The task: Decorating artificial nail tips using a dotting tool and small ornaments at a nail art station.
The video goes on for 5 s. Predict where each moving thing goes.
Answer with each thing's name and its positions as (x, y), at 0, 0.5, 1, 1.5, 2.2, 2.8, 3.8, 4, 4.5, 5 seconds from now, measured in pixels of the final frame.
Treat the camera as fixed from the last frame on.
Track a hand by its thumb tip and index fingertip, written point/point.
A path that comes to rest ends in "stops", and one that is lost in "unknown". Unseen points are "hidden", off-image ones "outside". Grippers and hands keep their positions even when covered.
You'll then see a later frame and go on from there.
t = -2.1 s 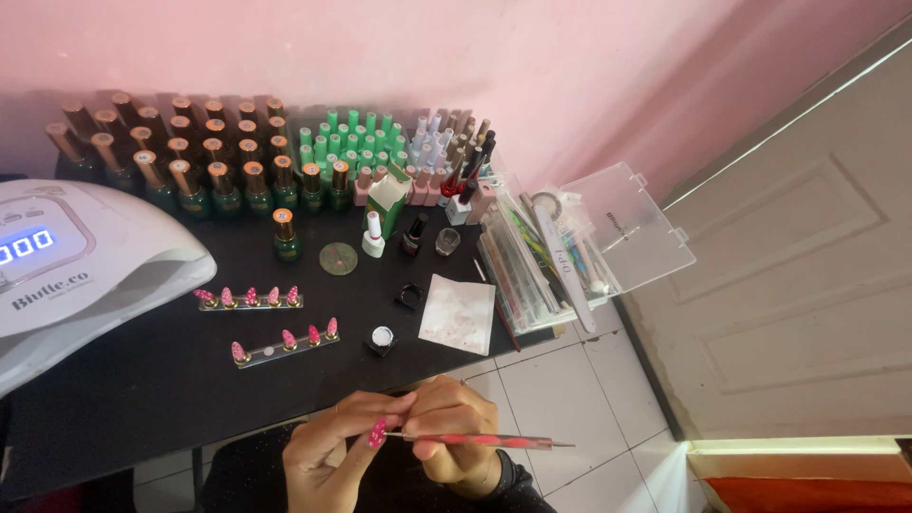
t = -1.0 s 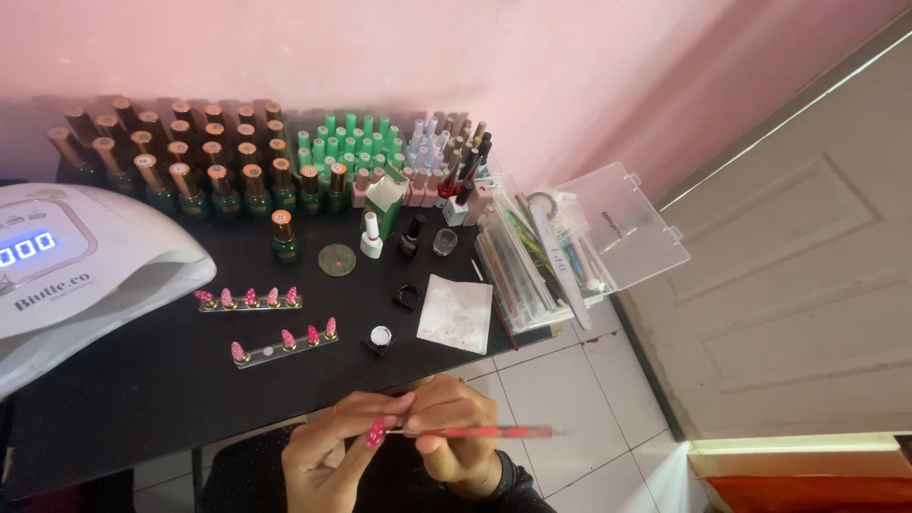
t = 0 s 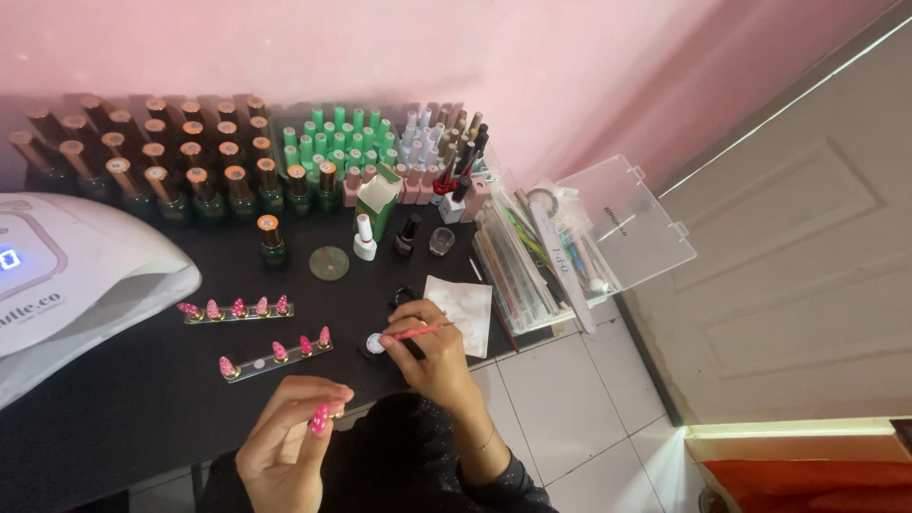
pink dotting tool: (416, 332) (408, 333) (408, 331) (432, 314) (407, 323) (408, 325) (449, 326) (475, 366) (485, 410) (481, 409)
pink polka-dot nail tip on holder: (321, 419) (321, 417) (321, 417) (320, 419) (323, 421) (324, 420) (356, 412) (368, 417) (379, 432) (378, 431)
left hand: (328, 413)/(348, 414) (332, 409)/(347, 412) (328, 408)/(348, 409) (329, 410)/(346, 413) (331, 413)/(350, 414) (330, 415)/(350, 416) (358, 410)/(376, 411) (365, 416)/(388, 410) (378, 430)/(399, 428) (379, 429)/(399, 429)
right hand: (381, 336)/(386, 334) (374, 340)/(379, 336) (374, 339)/(378, 336) (390, 326)/(392, 329) (374, 334)/(382, 333) (373, 336)/(380, 335) (421, 337)/(412, 350) (446, 380)/(432, 388) (435, 430)/(417, 418) (426, 426)/(412, 414)

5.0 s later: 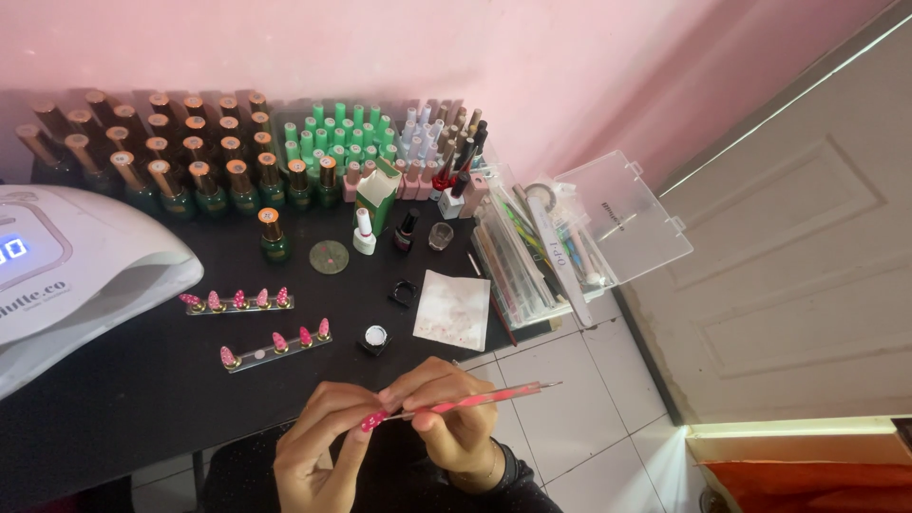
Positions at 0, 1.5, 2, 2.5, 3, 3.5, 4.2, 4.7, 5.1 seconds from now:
pink dotting tool: (473, 400) (472, 405) (472, 407) (472, 410) (470, 411) (469, 402) (434, 320) (412, 316) (408, 316)
pink polka-dot nail tip on holder: (372, 422) (369, 423) (368, 424) (368, 424) (367, 424) (367, 422) (339, 410) (337, 402) (335, 401)
left hand: (372, 420)/(393, 421) (371, 422)/(389, 421) (370, 422)/(391, 423) (370, 422)/(391, 421) (367, 422)/(388, 421) (366, 420)/(387, 419) (343, 403)/(355, 404) (344, 396)/(353, 397) (341, 395)/(351, 396)
right hand: (418, 416)/(405, 405) (413, 418)/(401, 406) (414, 421)/(402, 406) (415, 420)/(403, 409) (411, 421)/(402, 409) (413, 418)/(404, 410) (396, 328)/(396, 326) (379, 325)/(385, 327) (378, 325)/(385, 325)

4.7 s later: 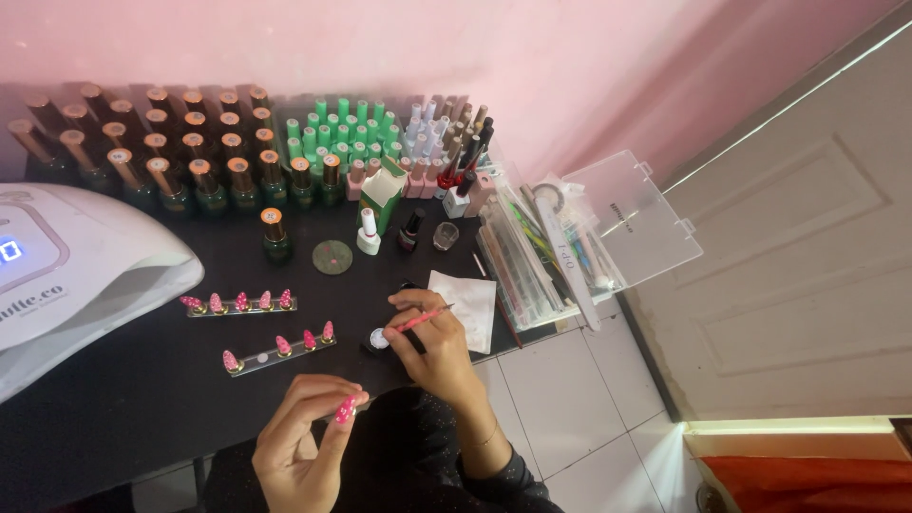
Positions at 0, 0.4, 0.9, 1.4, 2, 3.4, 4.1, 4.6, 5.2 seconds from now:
pink dotting tool: (419, 319) (415, 319) (415, 318) (459, 322) (491, 408) (495, 424) stops
pink polka-dot nail tip on holder: (345, 410) (343, 409) (347, 413) (363, 420) (395, 435) stops
left hand: (352, 405)/(361, 405) (349, 404)/(359, 404) (354, 406)/(363, 407) (367, 415)/(372, 415) (394, 432)/(396, 429) stops
right hand: (385, 328)/(392, 330) (385, 328)/(391, 328) (384, 328)/(389, 326) (426, 335)/(416, 347) (448, 428)/(426, 421) (438, 439)/(420, 419) (437, 436)/(422, 418) stops

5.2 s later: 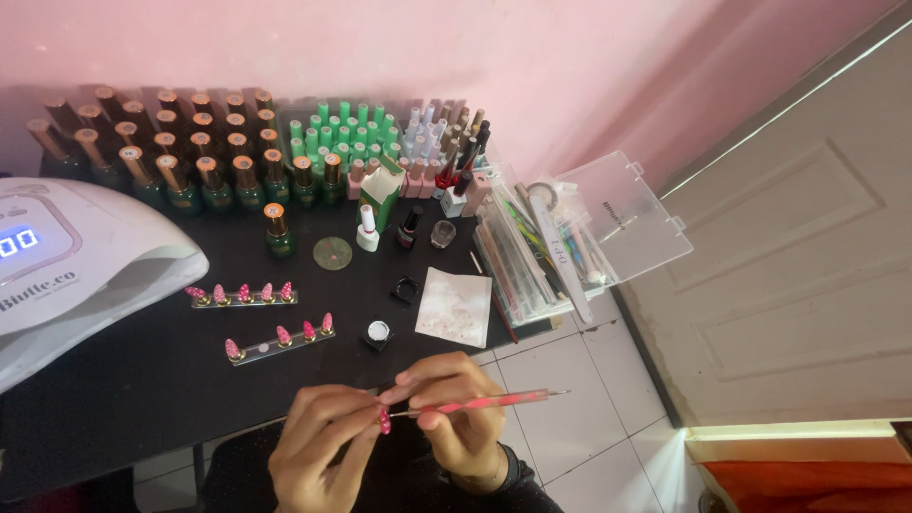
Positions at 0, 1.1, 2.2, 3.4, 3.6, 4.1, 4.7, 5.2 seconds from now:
pink dotting tool: (480, 402) (478, 409) (477, 411) (477, 424) (476, 424) (477, 426) (478, 427) (482, 417)
right hand: (429, 416)/(416, 402) (421, 421)/(408, 403) (420, 421)/(407, 403) (426, 428)/(414, 420) (421, 427)/(412, 422) (420, 426)/(411, 422) (423, 426)/(413, 421) (432, 421)/(424, 419)

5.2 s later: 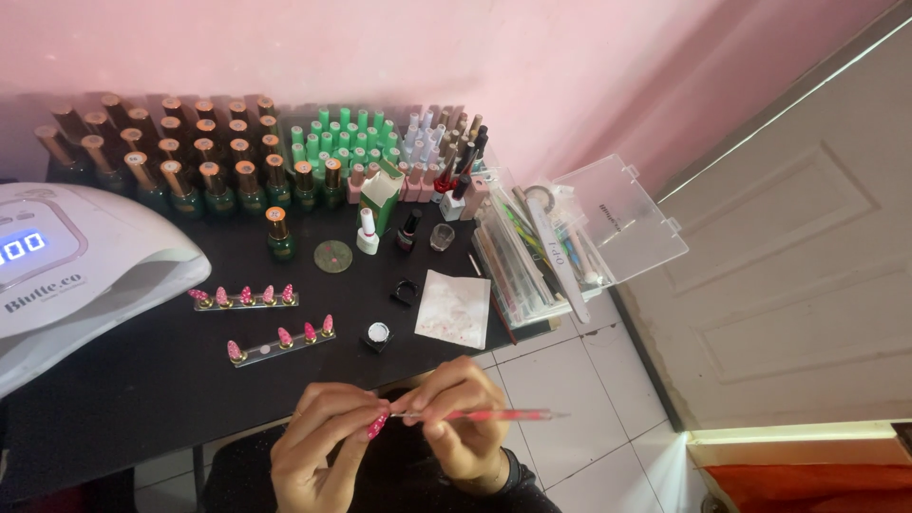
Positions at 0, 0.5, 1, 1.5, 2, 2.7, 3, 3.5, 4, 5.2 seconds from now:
pink dotting tool: (480, 415) (434, 314) (407, 311) (400, 313) (394, 316) (453, 332) (474, 393) (468, 402) stops
pink polka-dot nail tip on holder: (378, 425) (344, 410) (345, 402) (344, 403) (343, 402) (351, 407) (367, 412) (375, 416) stops
left hand: (378, 418)/(390, 411) (342, 402)/(350, 400) (346, 396)/(351, 394) (346, 398)/(351, 396) (346, 398)/(351, 397) (356, 402)/(368, 402) (374, 407)/(386, 405) stops
right hand: (431, 418)/(423, 418) (404, 315)/(400, 320) (378, 317)/(385, 326) (373, 320)/(381, 328) (372, 319)/(379, 327) (431, 327)/(420, 349) (447, 402)/(423, 403) (432, 413)/(410, 409) (428, 412)/(409, 408) (435, 407)/(413, 406)

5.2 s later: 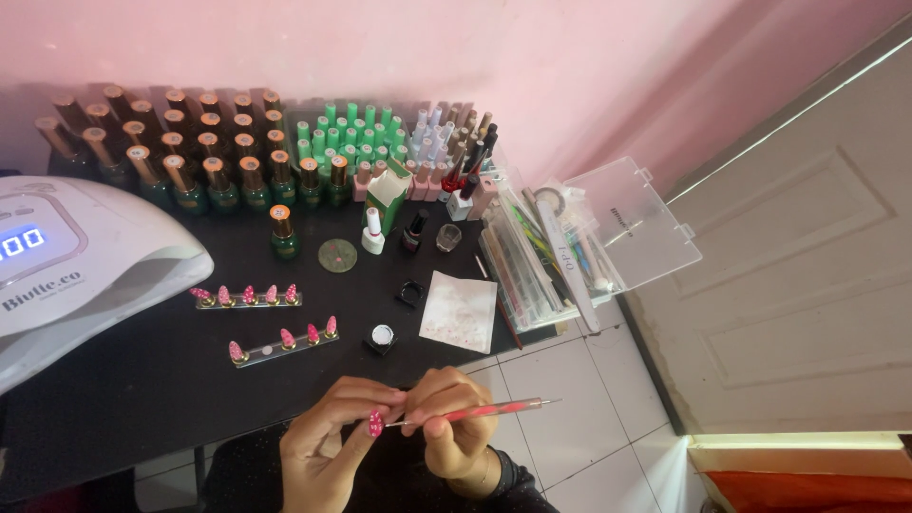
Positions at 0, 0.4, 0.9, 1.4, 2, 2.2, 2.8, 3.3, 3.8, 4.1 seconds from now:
pink dotting tool: (472, 412) (477, 435) (472, 443) (473, 444) (476, 440) (481, 431) (472, 447) stops
left hand: (379, 420)/(394, 413) (383, 418)/(393, 413) (380, 419)/(392, 415) (380, 420)/(391, 417) (383, 421)/(392, 416) (383, 419)/(391, 416) (384, 417)/(383, 419) stops
right hand: (437, 419)/(415, 416) (439, 443)/(417, 429) (430, 448)/(413, 434) (430, 448)/(412, 434) (436, 446)/(415, 435) (444, 440)/(420, 433) (438, 451)/(423, 436) (431, 446)/(417, 438) stops

